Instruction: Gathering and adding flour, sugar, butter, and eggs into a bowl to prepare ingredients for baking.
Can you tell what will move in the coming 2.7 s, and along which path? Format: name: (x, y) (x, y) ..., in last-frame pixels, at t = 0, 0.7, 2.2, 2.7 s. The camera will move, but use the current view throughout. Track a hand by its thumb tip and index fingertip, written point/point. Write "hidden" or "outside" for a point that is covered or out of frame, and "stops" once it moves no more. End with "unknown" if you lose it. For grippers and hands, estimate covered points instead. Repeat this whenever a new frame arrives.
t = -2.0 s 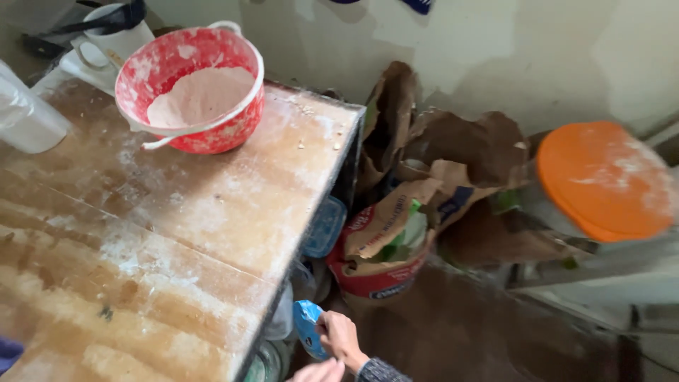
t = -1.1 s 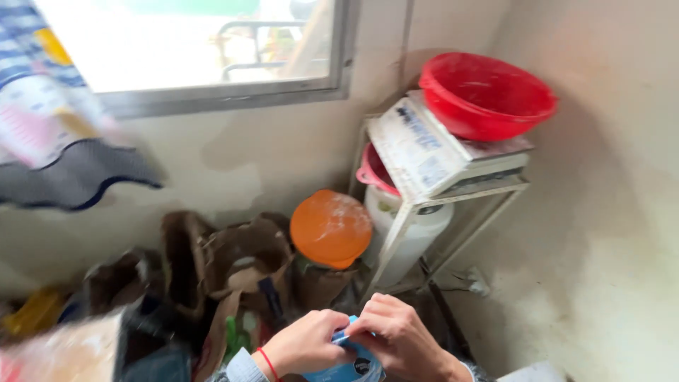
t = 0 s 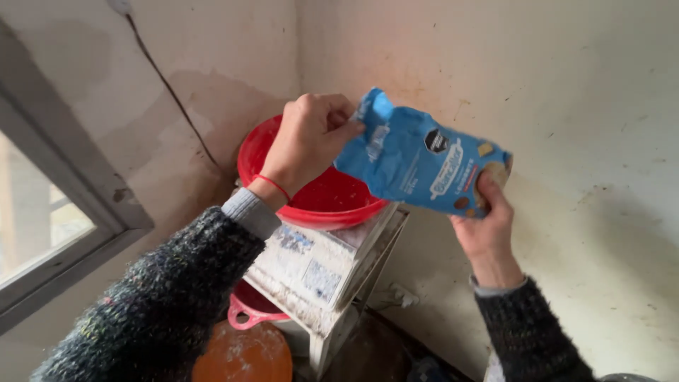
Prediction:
blue Blancaflor flour bag: (422, 157) (417, 124) (410, 131) (424, 124)
left hand: (360, 129)/(353, 123) (347, 113)/(338, 101) (347, 125)/(353, 131) (330, 105)/(344, 120)
right hand: (494, 175)/(475, 153) (474, 134)/(470, 116) (471, 135)/(467, 121) (480, 122)/(483, 105)

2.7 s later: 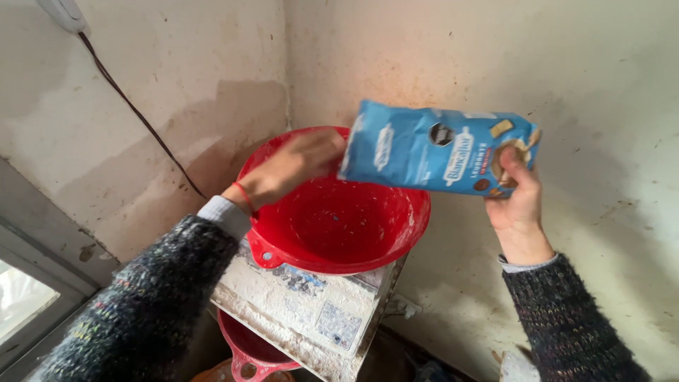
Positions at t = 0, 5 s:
blue Blancaflor flour bag: (438, 151) (412, 131)
right hand: (508, 151)/(505, 129) (452, 108)/(481, 68)

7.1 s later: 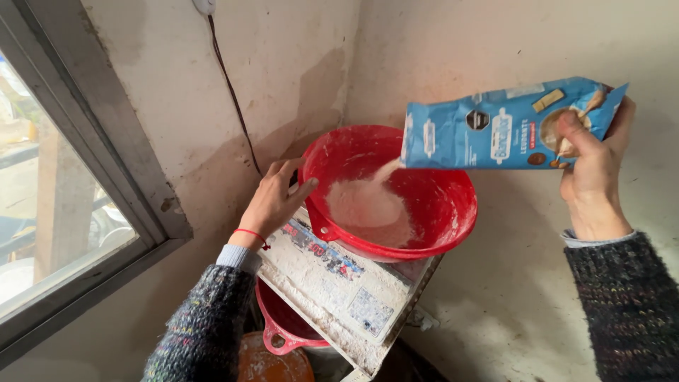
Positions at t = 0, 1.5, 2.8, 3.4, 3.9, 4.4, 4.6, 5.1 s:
blue Blancaflor flour bag: (507, 128) (492, 138) (501, 135) (519, 127) (507, 134) (499, 144) (499, 144) (491, 146)
left hand: (315, 183)/(305, 161) (311, 157)/(307, 140) (310, 158)/(308, 141) (311, 160)/(309, 142) (309, 159)/(309, 142) stops
right hand: (565, 119)/(600, 94) (545, 124)/(577, 95) (559, 119)/(594, 88) (574, 129)/(611, 106) (577, 148)/(580, 130) (551, 143)/(596, 116) (551, 140)/(590, 118) (542, 143)/(585, 116)

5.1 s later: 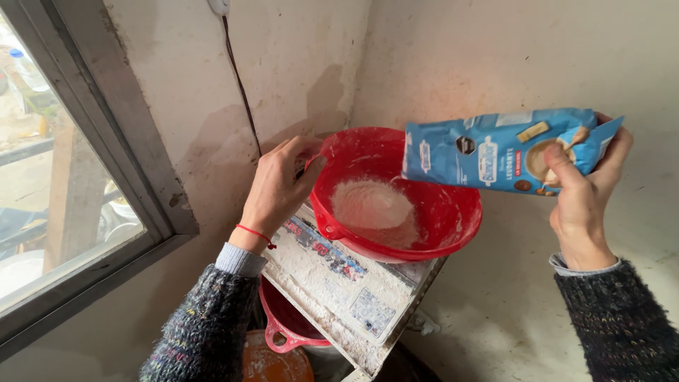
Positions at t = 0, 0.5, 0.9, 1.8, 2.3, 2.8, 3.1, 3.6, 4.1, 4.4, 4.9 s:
blue Blancaflor flour bag: (504, 152) (497, 159) (498, 160) (520, 153) (492, 173) (491, 168) (508, 161) (513, 155) (406, 145) (118, 340) hidden
left hand: (322, 160)/(320, 144) (320, 160)/(319, 144) (319, 159)/(315, 144) (322, 159)/(322, 140) (325, 161)/(328, 139) (323, 159)/(324, 140) (323, 156)/(323, 139) (330, 157)/(327, 141) (342, 250)/(303, 195) unknown
right hand: (557, 150)/(600, 123) (539, 152)/(583, 127) (537, 159)/(583, 129) (578, 193)/(564, 179) (549, 171)/(592, 148) (537, 165)/(582, 138) (564, 176)/(599, 164) (568, 193)/(550, 174) (377, 240)/(343, 238) outside unknown

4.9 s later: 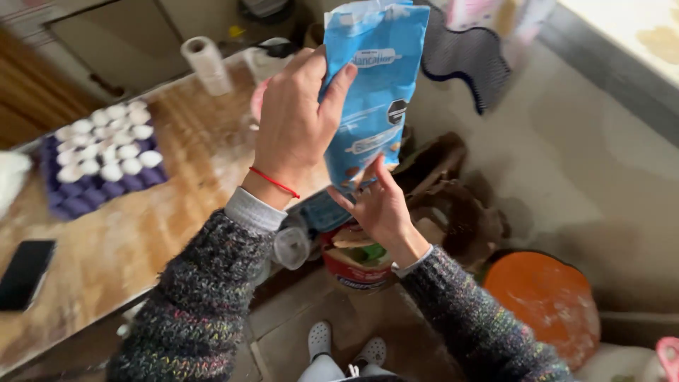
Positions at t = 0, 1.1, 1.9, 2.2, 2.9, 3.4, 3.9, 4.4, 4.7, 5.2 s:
blue Blancaflor flour bag: (368, 93) (307, 230) (302, 157) (296, 153) (296, 153) (296, 153) hidden hidden hidden hidden
small white and blue sugar bag: hidden hidden hidden hidden hidden (350, 237) outside outside outside outside
left hand: (354, 64)/(346, 60) (271, 186)/(282, 179) (309, 180)/(317, 160) (310, 249)/(311, 245) (300, 215)/(301, 216) (348, 218)/(353, 220) outside outside outside outside
right hand: (389, 160)/(364, 149) (299, 220)/(294, 188) (325, 164)/(313, 135) (368, 222)/(374, 201) (386, 293)/(384, 283) (425, 315)/(423, 297) outside outside outside outside

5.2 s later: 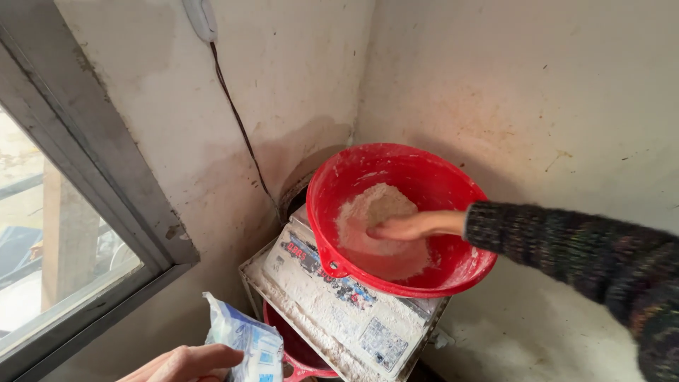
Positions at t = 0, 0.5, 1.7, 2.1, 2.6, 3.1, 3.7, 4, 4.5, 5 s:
small white and blue sugar bag: (247, 345) (247, 347) (271, 324) (266, 321) (270, 323) (264, 325) (263, 329) (262, 330) (259, 338) (271, 369)
left hand: (241, 354)/(254, 336) (243, 351)/(255, 335) (248, 333)/(256, 313) (245, 333)/(254, 313) (246, 334)/(256, 315) (240, 338)/(250, 318) (241, 341)/(251, 324) (239, 342)/(248, 325) (237, 349)/(248, 331) (251, 375)/(263, 353)
right hand: (372, 230)/(372, 233) (358, 216)/(365, 230) (388, 238)/(386, 242) (400, 231)/(400, 237) (390, 239)/(383, 242) (406, 220)/(393, 224) (381, 236)/(375, 234) (398, 231)/(398, 233) (386, 232)/(391, 237) (420, 257)/(378, 210)

